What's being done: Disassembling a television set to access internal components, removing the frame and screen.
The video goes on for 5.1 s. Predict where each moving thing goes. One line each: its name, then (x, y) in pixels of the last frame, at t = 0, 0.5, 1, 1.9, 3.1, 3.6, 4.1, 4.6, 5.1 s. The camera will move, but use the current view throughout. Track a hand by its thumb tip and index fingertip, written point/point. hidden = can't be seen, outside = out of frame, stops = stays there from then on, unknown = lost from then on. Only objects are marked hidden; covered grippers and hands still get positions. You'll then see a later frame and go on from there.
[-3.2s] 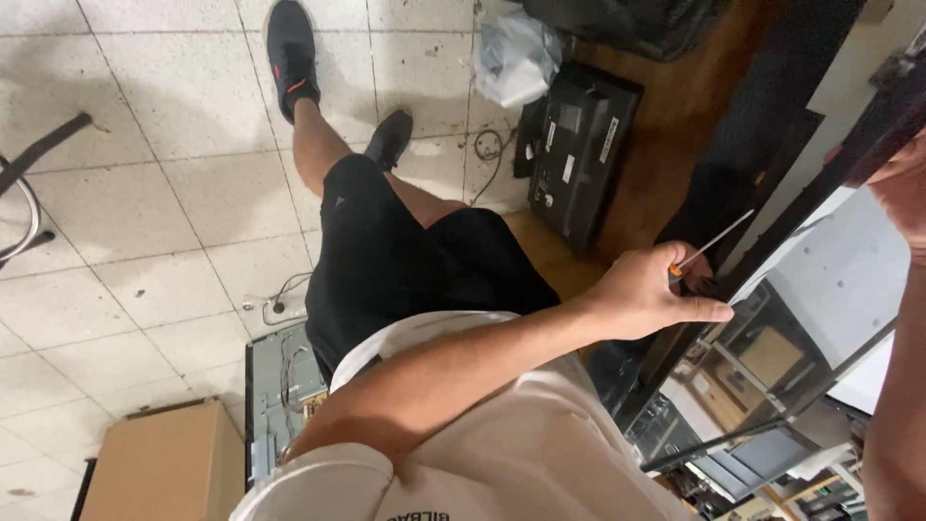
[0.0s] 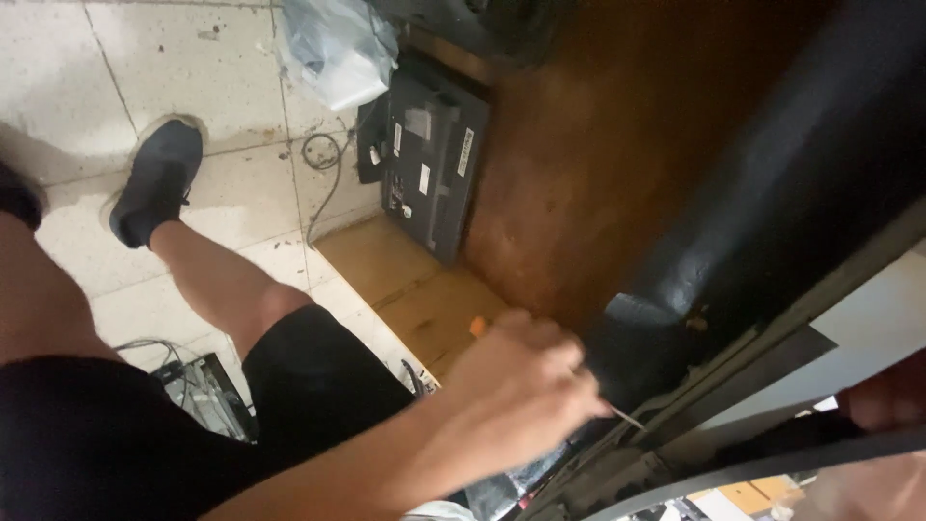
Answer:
orange and black screwdriver: (557, 376) (584, 396) (701, 434) hidden hidden hidden hidden hidden outside
glossy black television frame: hidden hidden hidden (751, 407) (744, 494) (704, 471) (698, 468) (723, 488) outside
left hand: (618, 425)/(569, 414) (650, 437)/(588, 420) (701, 439)/(617, 437) (695, 471)/(596, 486) (702, 473)/(606, 473) (645, 465)/(591, 488) (686, 496)/outside (690, 494)/outside (656, 474)/outside

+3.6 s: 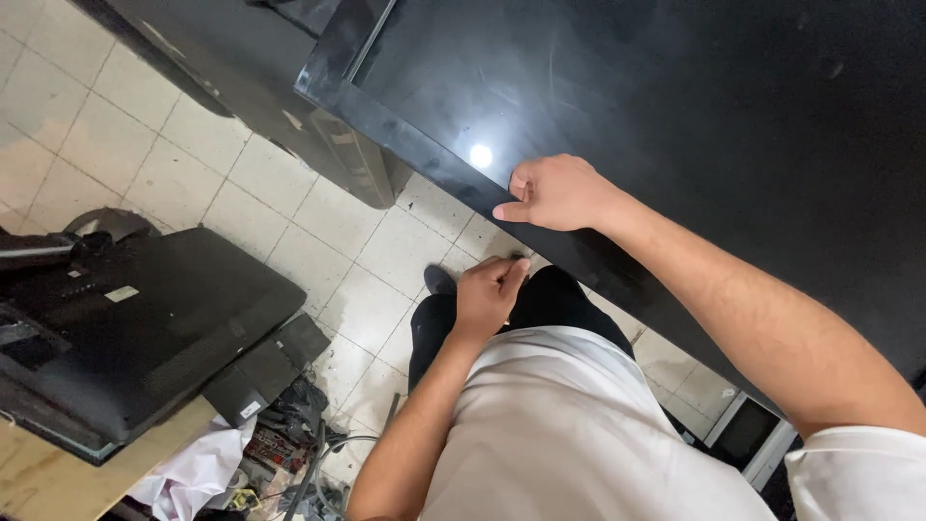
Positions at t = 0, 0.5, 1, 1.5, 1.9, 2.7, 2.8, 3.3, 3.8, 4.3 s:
glossy black television frame: (557, 243) (567, 243) (570, 243) (567, 252) (588, 264) (578, 263) (588, 267) (595, 270) stops
left hand: (523, 260)/(523, 282) (534, 260)/(511, 290) (536, 258)/(516, 291) (538, 259)/(518, 291) (535, 262)/(518, 286) (561, 288)/(550, 304) (562, 286)/(558, 300) (571, 287)/(551, 315) (571, 287)/(553, 317) (582, 311)/(567, 337)
right hand: (496, 216)/(521, 207) (504, 214)/(525, 205) (506, 208)/(529, 207) (513, 244)/(558, 233) (527, 240)/(566, 235) (524, 243)/(557, 231) (524, 250)/(555, 228) (530, 261)/(552, 222) (533, 260)/(559, 233) (529, 257)/(556, 233)

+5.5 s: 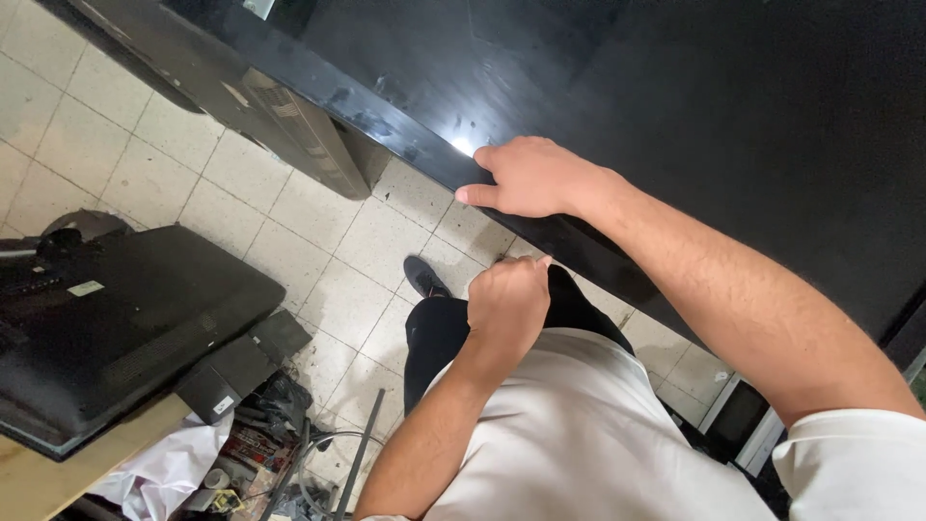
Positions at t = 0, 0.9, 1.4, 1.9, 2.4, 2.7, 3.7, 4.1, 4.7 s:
glossy black television frame: (543, 224) (548, 223) (535, 218) (552, 230) (553, 251) (547, 253) (575, 244) (571, 240) (581, 248)
left hand: (546, 262)/(527, 294) (548, 260)/(530, 284) (554, 273)/(549, 289) (564, 298)/(563, 305) (556, 302)/(560, 306) (536, 327)/(536, 333) (588, 292)/(572, 312) (587, 290)/(567, 322) (601, 290)/(605, 311)
right hand: (460, 200)/(491, 182) (501, 229)/(549, 216) (529, 246)/(532, 213) (538, 246)/(539, 219) (517, 228)/(519, 223) (498, 206)/(491, 212) (519, 260)/(543, 219) (520, 254)/(547, 213) (521, 249)/(556, 224)

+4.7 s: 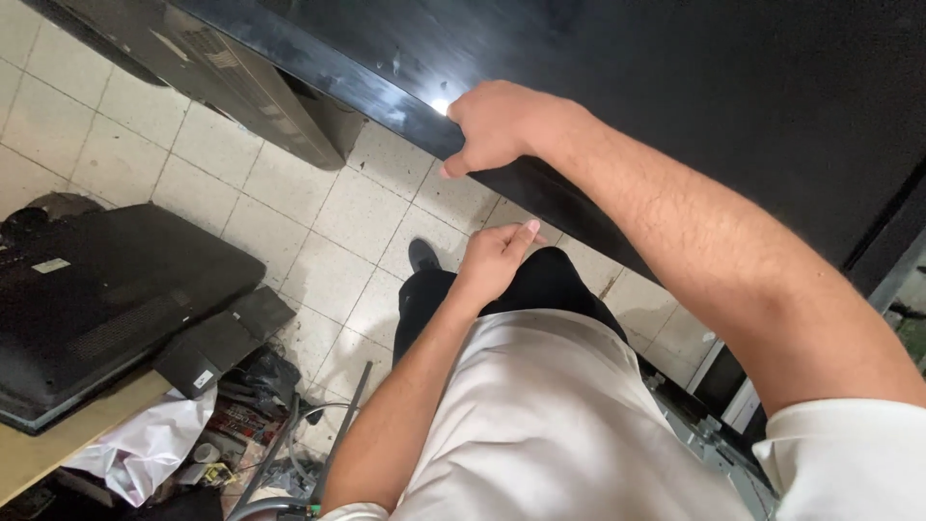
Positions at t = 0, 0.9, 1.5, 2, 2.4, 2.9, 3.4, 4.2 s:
orange and black screwdriver: (532, 236) (554, 246) (568, 252) (571, 251) hidden hidden hidden (570, 249)
glossy black television frame: (506, 174) (510, 176) (517, 176) (521, 179) (514, 179) (494, 174) (483, 160) (496, 170)
left hand: (535, 221)/(545, 246) (532, 237)/(515, 267) (568, 248)/(573, 267) (577, 244)/(579, 279) (572, 247)/(578, 268) (563, 257)/(562, 284) (559, 253)/(560, 281) (570, 249)/(556, 289)
right hand: (442, 176)/(481, 150) (452, 180)/(482, 145) (458, 180)/(485, 144) (455, 179)/(487, 143) (476, 196)/(474, 141) (492, 175)/(486, 158) (490, 185)/(483, 163) (486, 193)/(476, 149)

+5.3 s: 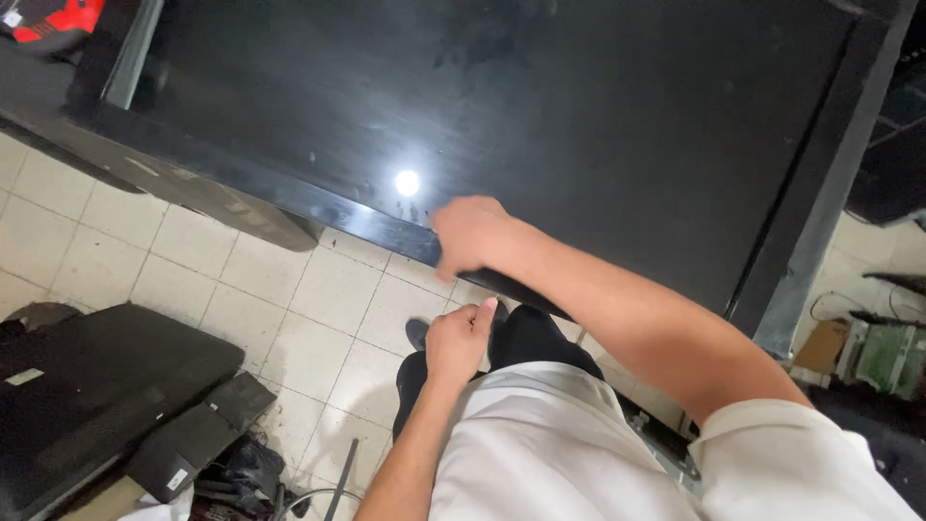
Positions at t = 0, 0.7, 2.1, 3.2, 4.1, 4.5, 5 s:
orange and black screwdriver: hidden (482, 305) (505, 311) (531, 317) (530, 312) (534, 316) (505, 300)
glossy black television frame: (441, 249) (446, 252) (460, 256) (471, 259) (474, 260) (488, 261) (499, 270)
left hand: (489, 301)/(483, 337) (493, 302)/(485, 331) (512, 318)/(509, 346) (540, 316)/(536, 352) (535, 325)/(529, 347) (540, 318)/(535, 351) (546, 328)/(552, 362)
right hand: (443, 277)/(446, 240) (461, 279)/(456, 252) (454, 288)/(467, 255) (454, 284)/(464, 255) (499, 300)/(504, 259) (516, 303)/(535, 275) (514, 302)/(535, 278)

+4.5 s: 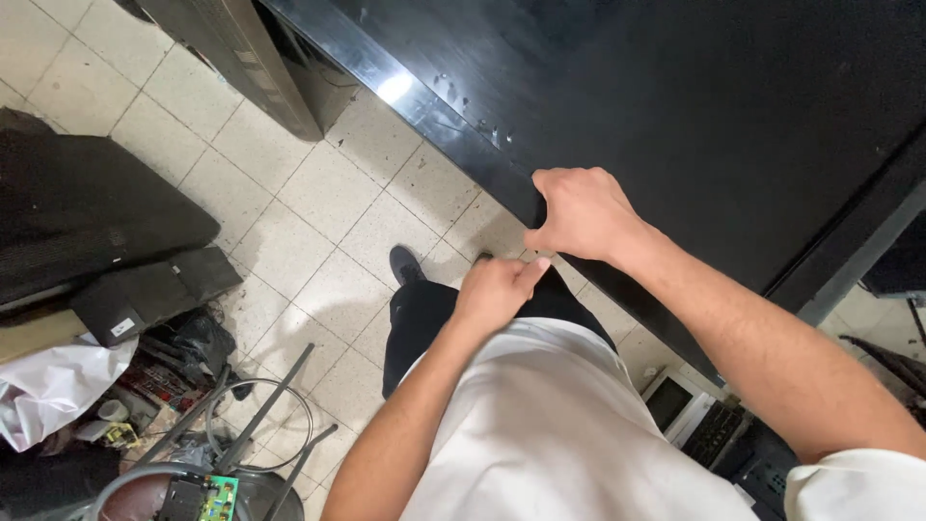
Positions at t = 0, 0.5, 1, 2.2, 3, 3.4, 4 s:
orange and black screwdriver: (541, 262) (515, 238) (491, 215) (463, 189) (549, 285) (550, 281) (551, 277)
glossy black television frame: (514, 188) (522, 201) (499, 182) (501, 183) (524, 197) (531, 203) (533, 203)
left hand: (547, 266)/(530, 299) (549, 278)/(542, 316) (475, 161)/(480, 179) (465, 174)/(467, 176) (554, 282)/(552, 299) (552, 280)/(545, 292) (560, 280)/(558, 278)

